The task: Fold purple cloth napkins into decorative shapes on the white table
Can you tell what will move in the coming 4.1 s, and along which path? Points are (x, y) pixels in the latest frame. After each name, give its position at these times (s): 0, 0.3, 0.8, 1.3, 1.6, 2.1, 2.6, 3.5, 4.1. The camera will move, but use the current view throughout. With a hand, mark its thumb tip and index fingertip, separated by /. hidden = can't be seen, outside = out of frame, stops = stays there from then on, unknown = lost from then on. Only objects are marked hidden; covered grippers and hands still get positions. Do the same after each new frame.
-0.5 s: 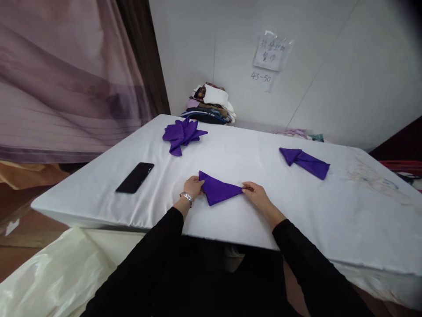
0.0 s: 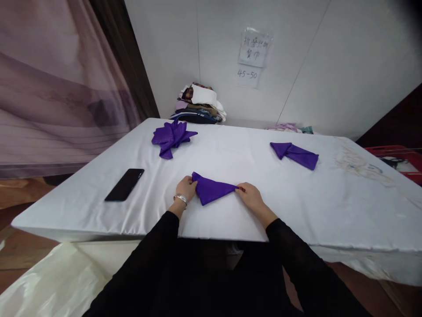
purple triangular cloth napkin: (211, 189) (211, 189) (225, 199) (226, 207) (229, 212) (224, 203) (223, 196) (225, 195) (223, 200)
left hand: (197, 182)/(195, 180) (196, 181)/(194, 173) (205, 200)/(205, 194) (212, 220)/(216, 213) (214, 227)/(219, 221) (205, 204)/(201, 198) (210, 193)/(206, 190) (213, 192)/(212, 194) (211, 190)/(211, 193)
right hand: (237, 189)/(235, 190) (238, 190)/(236, 191) (249, 182)/(247, 177) (239, 191)/(239, 183) (236, 191)/(233, 185) (241, 186)/(242, 184) (220, 203)/(218, 190) (216, 200)/(211, 194) (214, 187)/(209, 181)

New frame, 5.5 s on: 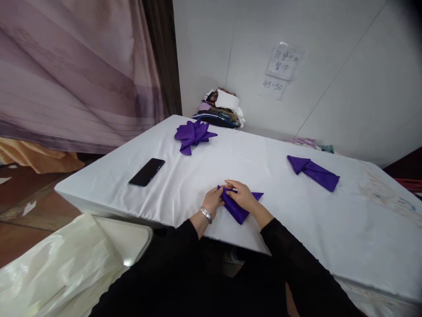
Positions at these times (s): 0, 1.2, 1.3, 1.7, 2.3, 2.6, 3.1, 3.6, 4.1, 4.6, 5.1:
purple triangular cloth napkin: (237, 205) (238, 200) (238, 200) (238, 195) (239, 196) (241, 196) (240, 195) (239, 198) (239, 197) (237, 196) (235, 198)
left hand: (226, 186)/(227, 187) (218, 186)/(219, 179) (218, 185)/(216, 180) (218, 194)/(214, 198) (216, 194)/(214, 197) (232, 208)/(233, 196) (232, 216)/(228, 195) (232, 217)/(228, 195) (233, 216)/(227, 195) (229, 213)/(222, 193) (214, 204)/(212, 198)
right hand: (228, 191)/(224, 182) (227, 219)/(223, 205) (228, 218)/(222, 205) (249, 214)/(238, 204) (210, 219)/(215, 199) (211, 220)/(212, 199) (235, 211)/(227, 202) (240, 189)/(240, 179) (248, 175)/(248, 172) unknown

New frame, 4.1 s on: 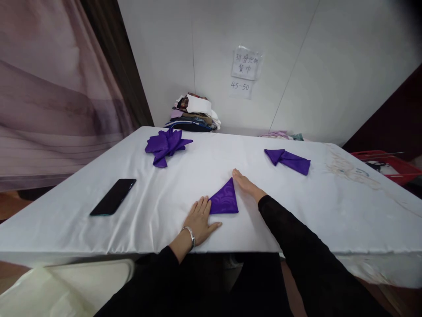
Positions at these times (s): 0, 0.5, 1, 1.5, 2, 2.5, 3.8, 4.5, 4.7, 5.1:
left hand: (220, 222)/(211, 201) (216, 220)/(206, 200) (198, 215)/(196, 209) (203, 207)/(202, 197) (201, 207)/(210, 205) (199, 212)/(206, 210) (224, 218)/(218, 199) (226, 222)/(216, 201) stops

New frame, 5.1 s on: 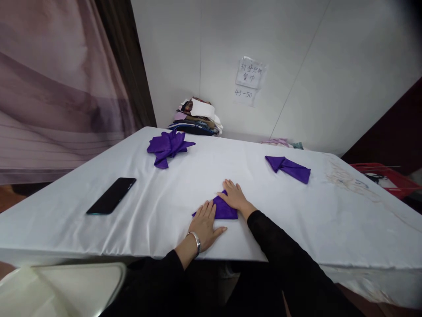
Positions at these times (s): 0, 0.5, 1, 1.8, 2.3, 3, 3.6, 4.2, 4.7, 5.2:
purple triangular cloth napkin: (222, 207) (222, 206) (221, 207) (220, 205) (221, 205) (222, 204) (224, 205) (230, 204) (228, 202) (224, 203)
left hand: (226, 227)/(216, 205) (227, 227)/(216, 205) (222, 226)/(213, 204) (213, 229)/(213, 210) (204, 217)/(212, 209) (208, 223)/(217, 209) (212, 213)/(217, 212) (211, 199)/(216, 196) (212, 195)/(212, 195) (208, 195)/(204, 197)
right hand: (218, 193)/(222, 183) (216, 191)/(222, 178) (221, 203)/(225, 188) (214, 222)/(213, 204) unknown

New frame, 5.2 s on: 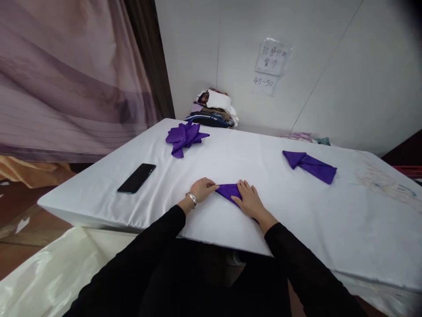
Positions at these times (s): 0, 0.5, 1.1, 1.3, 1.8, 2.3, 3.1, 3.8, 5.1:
left hand: (218, 185)/(215, 186) (217, 185)/(212, 188) (250, 204)/(248, 186) (245, 199)/(241, 183) (237, 192)/(232, 178) (226, 182)/(224, 174) (222, 180)/(221, 172) (234, 182)/(229, 174) unknown

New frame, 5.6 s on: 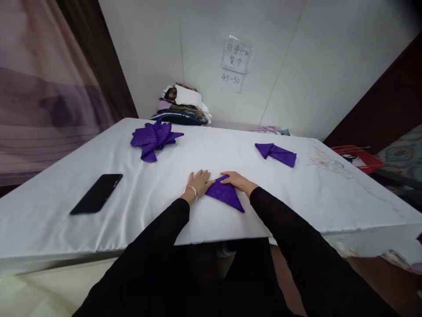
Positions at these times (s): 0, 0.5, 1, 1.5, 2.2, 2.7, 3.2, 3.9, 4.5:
purple triangular cloth napkin: (224, 191) (224, 194) (224, 190) (219, 189) (219, 190) (218, 188) (219, 188) (220, 189) (216, 188)
left hand: (213, 180)/(211, 173) (211, 186)/(212, 183) (209, 186)/(206, 189) (202, 188)/(199, 191) (226, 201)/(218, 182) (220, 201)/(212, 184) (210, 199)/(200, 184) (220, 198)/(213, 183) (203, 191)/(205, 184)
right hand: (221, 182)/(219, 173) (223, 184)/(220, 176) (224, 179)/(223, 172) (207, 191)/(208, 180) (209, 193)/(207, 182) (219, 196)/(220, 181) (234, 200)/(235, 185) (234, 200)/(235, 186) (212, 180)/(214, 168)

